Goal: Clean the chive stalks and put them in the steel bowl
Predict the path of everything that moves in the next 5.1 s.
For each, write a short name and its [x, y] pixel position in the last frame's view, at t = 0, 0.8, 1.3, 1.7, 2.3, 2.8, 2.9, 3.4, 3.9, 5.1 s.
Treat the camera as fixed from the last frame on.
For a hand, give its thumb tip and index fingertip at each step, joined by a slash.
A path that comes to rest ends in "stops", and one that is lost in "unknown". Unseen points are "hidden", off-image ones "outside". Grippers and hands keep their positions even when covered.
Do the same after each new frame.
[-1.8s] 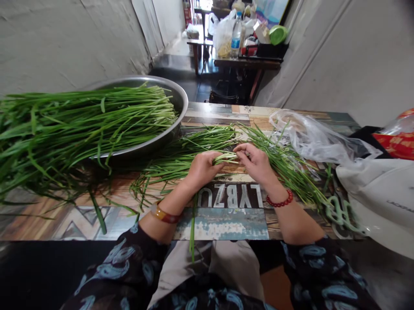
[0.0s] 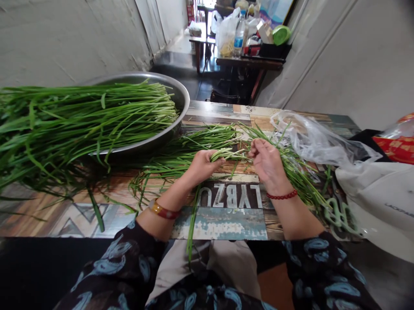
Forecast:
bunch of green chive stalks: [216, 155] [217, 155] [217, 155] [220, 156] [206, 147] [207, 147] [208, 148] [222, 160] [212, 150] [218, 157]
left hand: [226, 161]/[218, 167] [226, 162]/[220, 167] [226, 161]/[221, 166] [225, 159]/[219, 167] [214, 145]/[209, 153] [214, 144]/[211, 155] [216, 146]/[215, 154] [220, 162]/[225, 160] [217, 150]/[214, 156] [223, 161]/[224, 164]
right hand: [252, 142]/[249, 144] [259, 138]/[255, 144] [243, 149]/[241, 152] [239, 151]/[238, 156] [245, 147]/[243, 147] [250, 146]/[248, 143] [248, 149]/[245, 146] [242, 150]/[239, 148] [236, 162]/[235, 162] [235, 159]/[233, 160]

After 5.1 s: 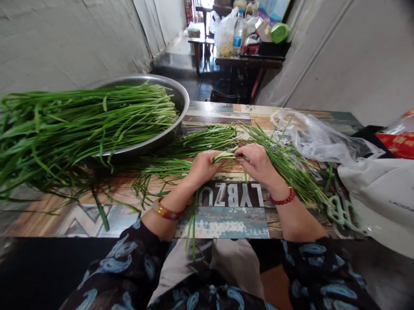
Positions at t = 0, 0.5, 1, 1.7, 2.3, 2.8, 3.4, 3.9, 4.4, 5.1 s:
bunch of green chive stalks: [219, 157] [221, 160] [222, 161] [218, 155] [217, 156] [214, 152] [205, 145] [210, 149] [212, 151] [216, 154]
left hand: [224, 160]/[225, 164] [221, 165]/[219, 168] [226, 165]/[227, 163] [223, 159]/[214, 166] [227, 158]/[222, 165] [222, 153]/[218, 161] [214, 145]/[214, 148] [219, 149]/[221, 147] [221, 153]/[217, 160] [222, 158]/[216, 165]
right hand: [236, 158]/[234, 159] [235, 158]/[236, 160] [231, 158]/[230, 158] [243, 148]/[240, 143] [233, 156]/[231, 157] [245, 145]/[242, 149] [242, 148]/[240, 150] [256, 139]/[252, 141] [246, 146]/[242, 147] [243, 145]/[240, 149]

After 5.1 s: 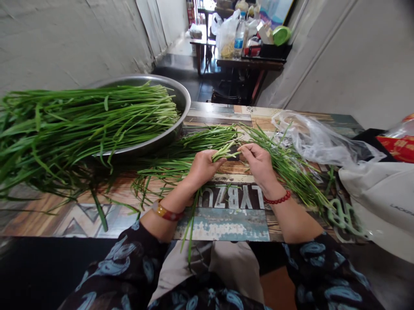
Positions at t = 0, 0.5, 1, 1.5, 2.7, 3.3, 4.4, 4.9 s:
bunch of green chive stalks: [217, 155] [217, 154] [219, 157] [220, 157] [223, 161] [212, 149] [109, 174] outside
left hand: [223, 159]/[217, 166] [222, 159]/[219, 164] [227, 161]/[219, 169] [224, 162]/[217, 169] [222, 163]/[223, 166] [218, 151]/[218, 155] outside/[3, 145] unknown
right hand: [244, 146]/[241, 150] [242, 150]/[243, 149] [243, 146]/[238, 155] [238, 154]/[239, 153] [242, 149]/[238, 151] [251, 151]/[242, 130] [282, 137]/[273, 141] [226, 180]/[227, 180]

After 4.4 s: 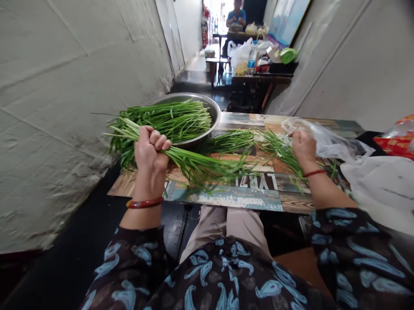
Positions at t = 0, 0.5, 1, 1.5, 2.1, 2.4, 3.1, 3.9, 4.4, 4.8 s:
bunch of green chive stalks: [173, 156] [144, 201] [196, 215] [208, 201] [180, 225] [185, 204] [152, 165] [163, 130] hidden hidden
small bunch of green chive stalks: hidden hidden hidden hidden hidden hidden hidden hidden [228, 145] [237, 146]
left hand: [148, 118]/[152, 131] [120, 141]/[132, 156] [208, 185]/[206, 188] [209, 171]/[209, 169] [185, 194]/[188, 197] [195, 207]/[192, 210] [193, 154]/[197, 153] [203, 147]/[204, 132] [223, 156]/[226, 143] [231, 141]/[234, 140]
right hand: [290, 133]/[283, 138] [247, 167]/[247, 167] [271, 163]/[271, 163] [265, 179]/[264, 179] [227, 192]/[220, 178] [192, 201]/[186, 188] [270, 169]/[269, 160] [263, 163]/[260, 155] [250, 146]/[246, 144] [253, 148]/[252, 148]

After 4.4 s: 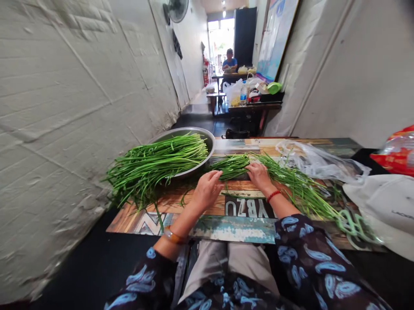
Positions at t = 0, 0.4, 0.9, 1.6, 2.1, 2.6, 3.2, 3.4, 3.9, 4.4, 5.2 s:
small bunch of green chive stalks: [225, 174] [233, 174] [238, 174] [238, 176] [237, 174] [238, 176] [241, 176] [243, 176] [227, 172] [235, 175] [241, 177]
left hand: [220, 185]/[222, 172] [229, 169]/[231, 168] [237, 178]/[237, 180] [239, 181]/[240, 182] [235, 179]/[233, 184] [237, 179]/[236, 183] [240, 180]/[239, 179] [239, 180]/[240, 181] [229, 173]/[230, 176] [238, 179]/[238, 178] [239, 181]/[234, 188]
right hand: [249, 172]/[245, 170] [251, 174]/[250, 174] [248, 172]/[247, 173] [244, 175]/[244, 178] [258, 165]/[257, 168] [245, 172]/[245, 175] [242, 174]/[243, 178] [246, 170]/[248, 176] [254, 176]/[254, 177] [248, 175]/[247, 177] [248, 171]/[247, 176]

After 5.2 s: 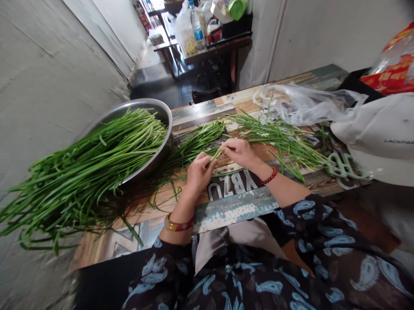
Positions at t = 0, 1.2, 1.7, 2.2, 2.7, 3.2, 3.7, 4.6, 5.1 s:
small bunch of green chive stalks: [213, 158] [206, 154] [203, 157] [210, 158] [210, 155] [207, 158] [206, 155] [208, 156] [210, 158]
right hand: [222, 145]/[223, 152] [235, 133]/[234, 134] [229, 139]/[227, 141] [213, 159]/[212, 160] [219, 147]/[217, 145] [222, 147]/[221, 147] [233, 134]/[232, 139] [234, 132]/[232, 140] [221, 147]/[223, 150]

